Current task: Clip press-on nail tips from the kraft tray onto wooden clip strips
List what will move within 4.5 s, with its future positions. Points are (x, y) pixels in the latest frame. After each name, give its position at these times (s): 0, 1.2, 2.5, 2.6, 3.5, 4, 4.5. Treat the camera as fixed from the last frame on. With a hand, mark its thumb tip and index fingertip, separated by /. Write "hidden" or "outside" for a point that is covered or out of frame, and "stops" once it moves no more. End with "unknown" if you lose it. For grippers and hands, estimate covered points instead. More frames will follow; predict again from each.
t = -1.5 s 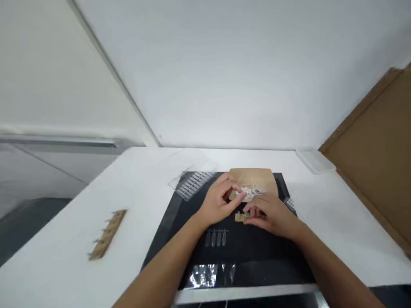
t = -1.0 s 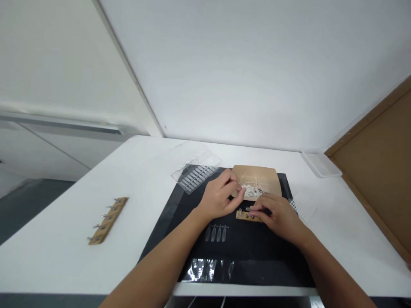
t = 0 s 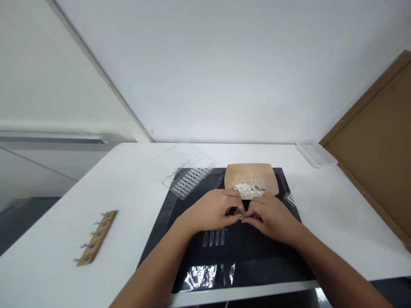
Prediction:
right hand: (244, 220)/(250, 219) (247, 221)/(253, 221) (249, 219)/(249, 217) (249, 219)/(250, 218) (247, 217)/(252, 218) (249, 222)/(250, 217) (253, 218)/(251, 217)

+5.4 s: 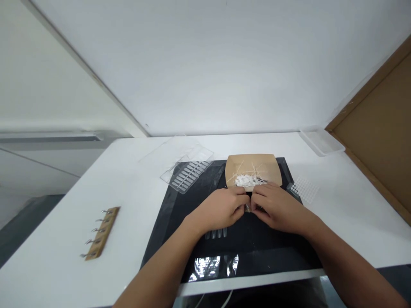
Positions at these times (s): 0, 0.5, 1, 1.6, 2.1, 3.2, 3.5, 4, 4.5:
left hand: (241, 206)/(242, 211) (242, 206)/(243, 210) (242, 206)/(243, 210) (242, 206)/(242, 209) (243, 205)/(242, 207) (243, 204)/(242, 202) (241, 203)/(241, 203) (223, 173)/(225, 167) (223, 173)/(223, 166)
right hand: (255, 209)/(254, 211) (254, 211)/(255, 213) (253, 212)/(254, 212) (255, 213)/(254, 211) (254, 214)/(253, 213) (252, 213)/(253, 212) (252, 213)/(252, 212) (252, 212)/(253, 212) (249, 221)/(250, 215)

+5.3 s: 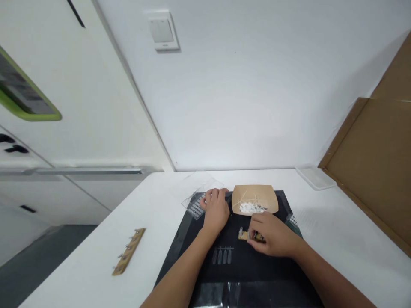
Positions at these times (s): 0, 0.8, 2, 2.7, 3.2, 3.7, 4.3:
left hand: (221, 201)/(227, 192) (238, 206)/(239, 203) (237, 206)/(238, 207) (236, 199)/(240, 194) (234, 198)/(238, 199) (237, 199)/(240, 200) (234, 199)/(241, 194)
right hand: (251, 242)/(254, 239) (263, 210)/(262, 209) (263, 212)/(263, 212) (266, 206)/(267, 207) (268, 208)/(266, 205) (272, 204)/(267, 201) (283, 200)/(280, 195)

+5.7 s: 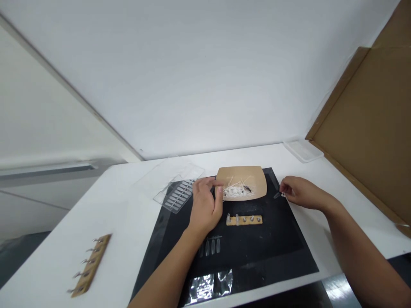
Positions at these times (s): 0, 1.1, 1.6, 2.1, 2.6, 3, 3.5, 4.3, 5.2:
long dark nail file: hidden hidden (206, 214) (206, 214) (206, 211) (199, 204) (230, 173) (263, 193) (267, 196)
right hand: (289, 195)/(284, 194) (270, 205)/(263, 206) (270, 206)/(267, 206) (271, 200)/(266, 200) (272, 194)/(265, 196) (275, 192)/(265, 191) (269, 197)/(265, 195) (259, 219)/(269, 219) (260, 220)/(265, 217)

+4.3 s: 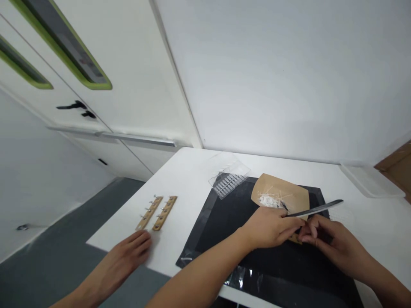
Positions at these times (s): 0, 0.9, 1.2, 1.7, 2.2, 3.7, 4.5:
long dark nail file: (311, 210) (316, 215) (318, 215) (310, 203) (304, 197) (292, 186) (289, 190)
clear press-on nail tip: hidden hidden hidden hidden hidden (294, 189) (287, 195)
left hand: (297, 230)/(302, 224) (298, 236)/(298, 230) (296, 234)/(295, 228) (297, 228)/(296, 223) (289, 209)/(293, 202) (282, 203)/(285, 197) (282, 203)/(285, 197)
right hand: (304, 236)/(315, 240) (303, 237)/(308, 237) (303, 236)/(301, 231) (304, 227)/(301, 227) (304, 206)/(303, 208) (295, 191)/(296, 200) (293, 190)/(296, 200)

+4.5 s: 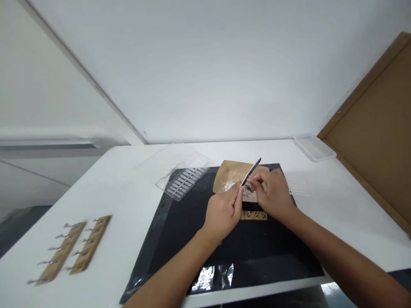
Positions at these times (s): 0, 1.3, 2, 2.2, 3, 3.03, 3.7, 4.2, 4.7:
long dark nail file: (250, 174) (249, 171) (257, 175) (251, 176) (248, 177) (247, 178) (211, 163) (206, 165) hidden
clear press-on nail tip: (248, 180) (257, 178) (260, 175) (253, 177) (250, 178) (247, 181) (253, 183) (248, 199) (249, 200)
left hand: (243, 189)/(247, 182) (241, 184)/(241, 176) (247, 191)/(255, 181) (246, 190)/(254, 181) (244, 188)/(251, 181) (244, 188)/(251, 181) (208, 172)/(208, 170) (215, 175)/(210, 184) (251, 196)/(254, 204)
right hand: (253, 173)/(257, 182) (261, 176)/(263, 182) (263, 175)/(264, 180) (257, 178)/(257, 183) (255, 175)/(256, 182) (254, 176)/(255, 183) (256, 182)/(261, 188) (253, 198)/(260, 204) (254, 201)/(263, 212)

